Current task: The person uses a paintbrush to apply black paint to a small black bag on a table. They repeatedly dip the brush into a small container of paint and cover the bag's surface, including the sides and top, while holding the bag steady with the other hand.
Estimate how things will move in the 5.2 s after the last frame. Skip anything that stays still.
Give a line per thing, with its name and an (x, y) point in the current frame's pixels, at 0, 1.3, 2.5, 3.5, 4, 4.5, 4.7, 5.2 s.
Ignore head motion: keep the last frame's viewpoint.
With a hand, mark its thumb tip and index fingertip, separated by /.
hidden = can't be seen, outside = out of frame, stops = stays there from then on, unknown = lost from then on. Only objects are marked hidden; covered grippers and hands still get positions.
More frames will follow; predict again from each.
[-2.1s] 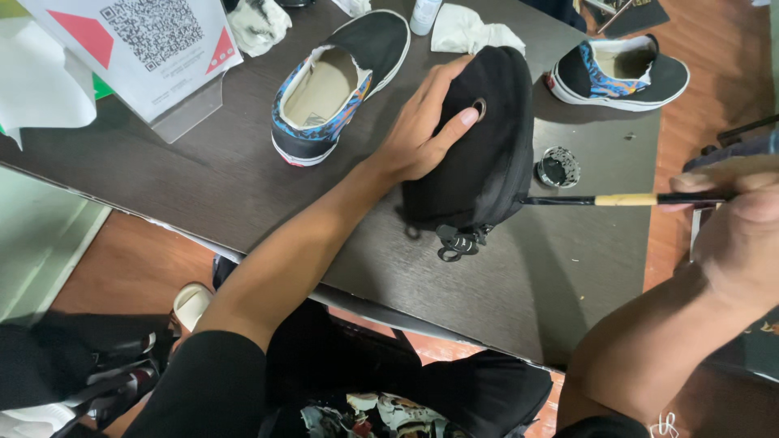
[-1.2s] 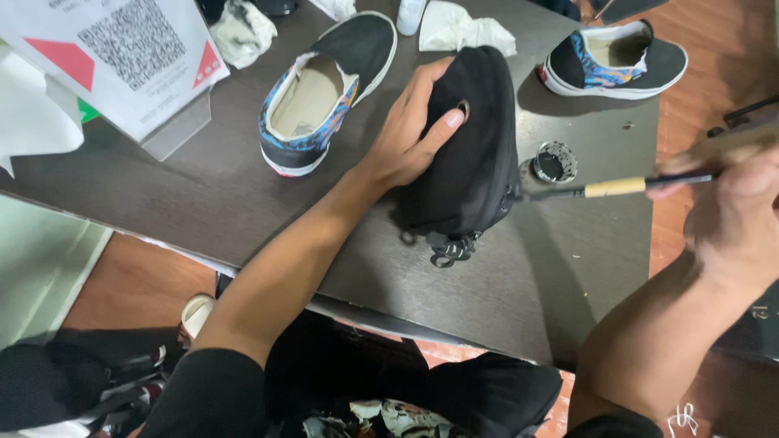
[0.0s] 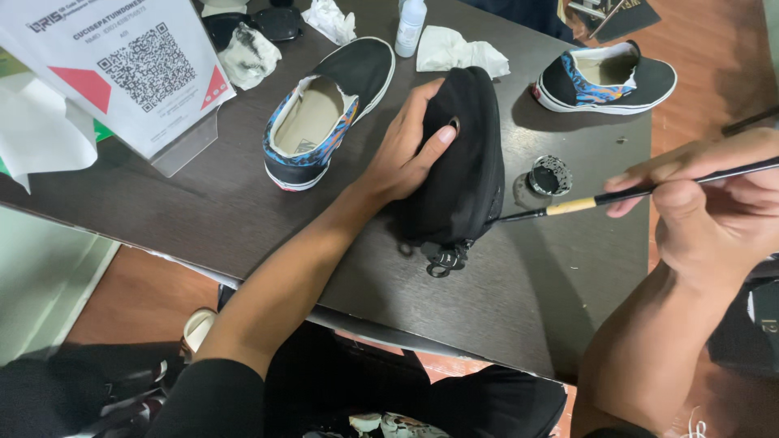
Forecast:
small black bag: (458, 168) (460, 170) (466, 165) (466, 194) (451, 224) (498, 195) (524, 173) (515, 175)
black paintbrush with tan band: (627, 195) (641, 201) (605, 237) (692, 170) (668, 180) (652, 181) (638, 182) (625, 185)
left hand: (448, 127)/(447, 84) (453, 130)/(450, 88) (455, 132)/(451, 87) (472, 151)/(441, 106) (445, 206)/(475, 119) (470, 153)/(559, 92) (474, 141)/(548, 77) (498, 149)/(521, 102)
right hand: (672, 187)/(650, 176) (700, 176)/(695, 193) (630, 238)/(646, 222) (704, 159)/(694, 169) (658, 168)/(665, 175) (648, 171)/(652, 177) (627, 173)/(634, 181) (611, 177)/(622, 182)

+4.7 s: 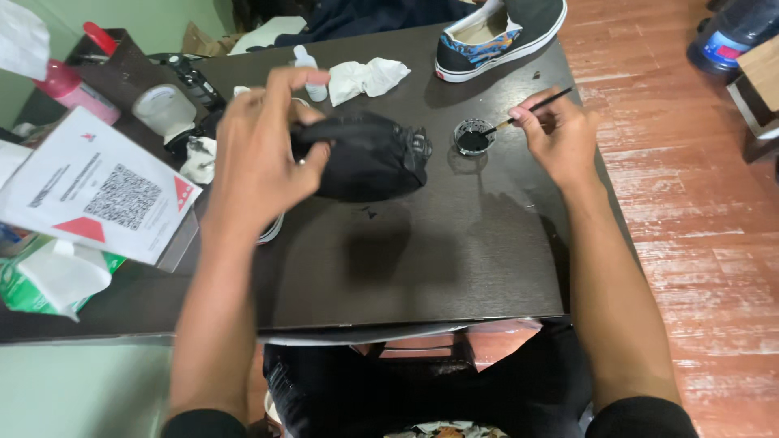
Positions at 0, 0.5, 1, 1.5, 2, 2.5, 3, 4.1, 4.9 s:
small black bag: (360, 156) (372, 159) (357, 185) (363, 198) (373, 197) (367, 194) (371, 198) (364, 226) (370, 238)
black paintbrush with tan band: (526, 112) (518, 119) (538, 108) (630, 225) (559, 272) (526, 242) (526, 231) (562, 281) (535, 334)
left hand: (313, 150)/(319, 84) (354, 146)/(337, 106) (367, 196)/(315, 167) (362, 213)/(360, 193) (365, 217)/(357, 198) (364, 221)/(354, 197) (370, 226)/(358, 202) (358, 297)/(368, 259) (359, 310)/(369, 282)
right hand: (512, 109)/(522, 112) (503, 118)/(514, 118) (530, 95)/(540, 102) (670, 242)/(662, 238) (593, 278)/(590, 283) (551, 238)/(554, 249) (551, 226)/(550, 232) (587, 279)/(589, 289) (550, 321)/(557, 343)

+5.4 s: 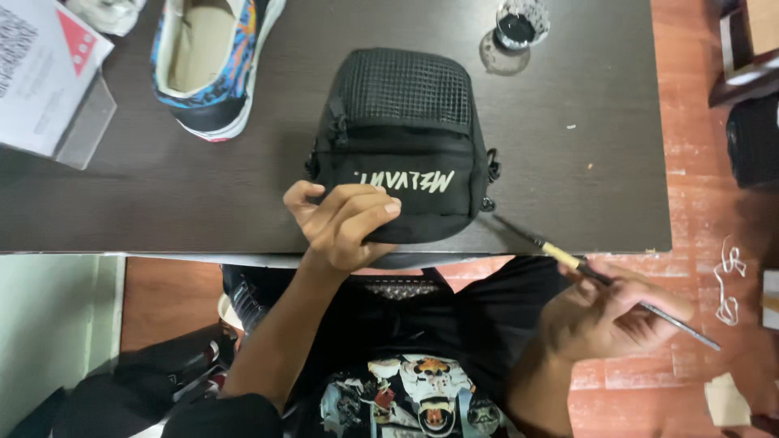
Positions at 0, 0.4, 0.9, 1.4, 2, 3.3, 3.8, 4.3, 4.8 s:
small black bag: (399, 144) (401, 145) (442, 8) (445, 35) (416, 13) (427, 27) (423, 20) (419, 15) (407, 34)
black paintbrush with tan band: (601, 279) (660, 280) outside outside outside outside outside (677, 24) (576, 163)
left hand: (396, 247)/(392, 208) (412, 219)/(385, 198) outside (427, 86)/(397, 57) (400, 63)/(355, 12) (403, 42)/(403, 25) (394, 24)/(395, 18) (396, 29)/(399, 20) (374, 69)/(410, 66)
right hand: (609, 261)/(622, 297) (699, 283)/(689, 296) outside outside outside outside outside (740, 11)/(739, 25) (612, 167)/(612, 174)

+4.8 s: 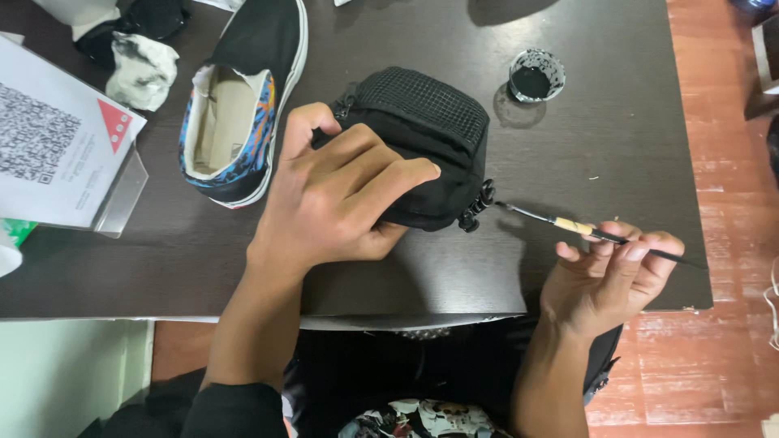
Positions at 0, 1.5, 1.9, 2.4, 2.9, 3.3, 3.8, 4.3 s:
small black bag: (414, 144) (400, 150) (396, 153) (406, 151) (409, 151) (410, 151) (408, 150) (422, 152)
black paintbrush with tan band: (599, 234) (585, 251) (590, 253) (577, 225) (577, 232) (570, 226) (587, 231) (592, 224)
left hand: (382, 177)/(418, 174) (378, 179)/(428, 172) (370, 188)/(431, 173) (383, 194)/(439, 174) (382, 194)/(444, 175) (397, 190)/(446, 176) (383, 193)/(445, 174) (391, 201)/(443, 178)
right hand: (639, 242)/(639, 245) (616, 256)/(624, 256) (620, 261)/(627, 261) (611, 227)/(612, 233) (615, 234)/(619, 238) (599, 228)/(605, 227) (617, 235)/(623, 240) (617, 222)/(621, 226)

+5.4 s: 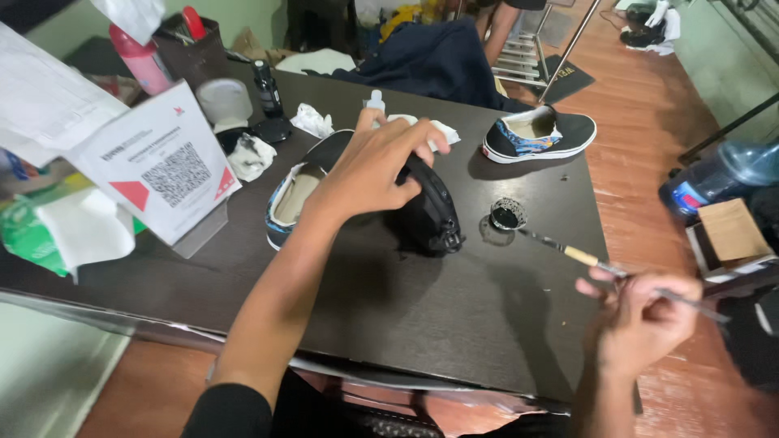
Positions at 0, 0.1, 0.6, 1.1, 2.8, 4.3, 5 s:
small black bag: (426, 204) (423, 209) (404, 215) (424, 213) (428, 213) (425, 212) (446, 210)
black paintbrush with tan band: (621, 274) (643, 237) (593, 252) (559, 252) (551, 233) (580, 213) hidden
left hand: (399, 178)/(438, 153) (396, 179)/(448, 143) (374, 179)/(433, 169) (393, 180)/(449, 180) (405, 183)/(462, 173) (395, 179)/(483, 138) (409, 202)/(477, 135)
right hand: (632, 269)/(642, 288) (684, 233)/(660, 256) (655, 250)/(636, 240) (604, 245)/(590, 245) (598, 217)/(583, 223) (618, 213)/(599, 224) unknown

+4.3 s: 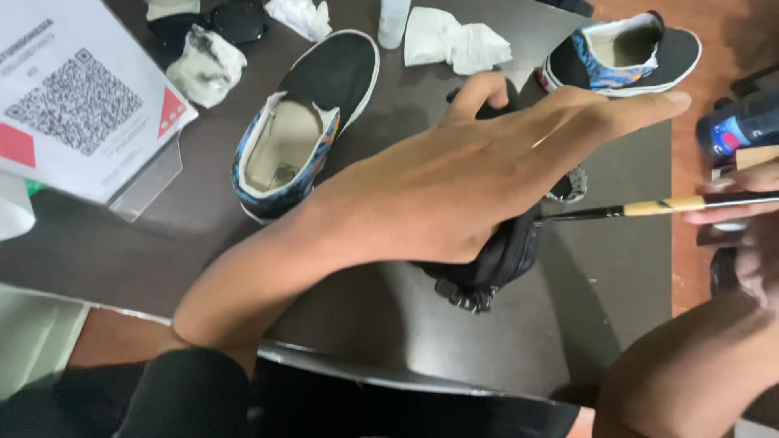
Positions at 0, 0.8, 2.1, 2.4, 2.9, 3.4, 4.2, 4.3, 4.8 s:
small black bag: (506, 243) (531, 230) (523, 229) (515, 238) (509, 243) (509, 243) (521, 240) (521, 233) (515, 236)
black paintbrush with tan band: (682, 204) hidden (673, 218) (681, 226) (671, 203) (679, 235) (672, 265) (674, 252) outside
left hand: (452, 169)/(662, 131) (466, 202)/(620, 107) (458, 174)/(647, 90) (475, 168)/(652, 83) (462, 164)/(672, 80) (446, 163)/(663, 80) (485, 180)/(651, 89) (465, 172)/(653, 88) (458, 208)/(650, 59)

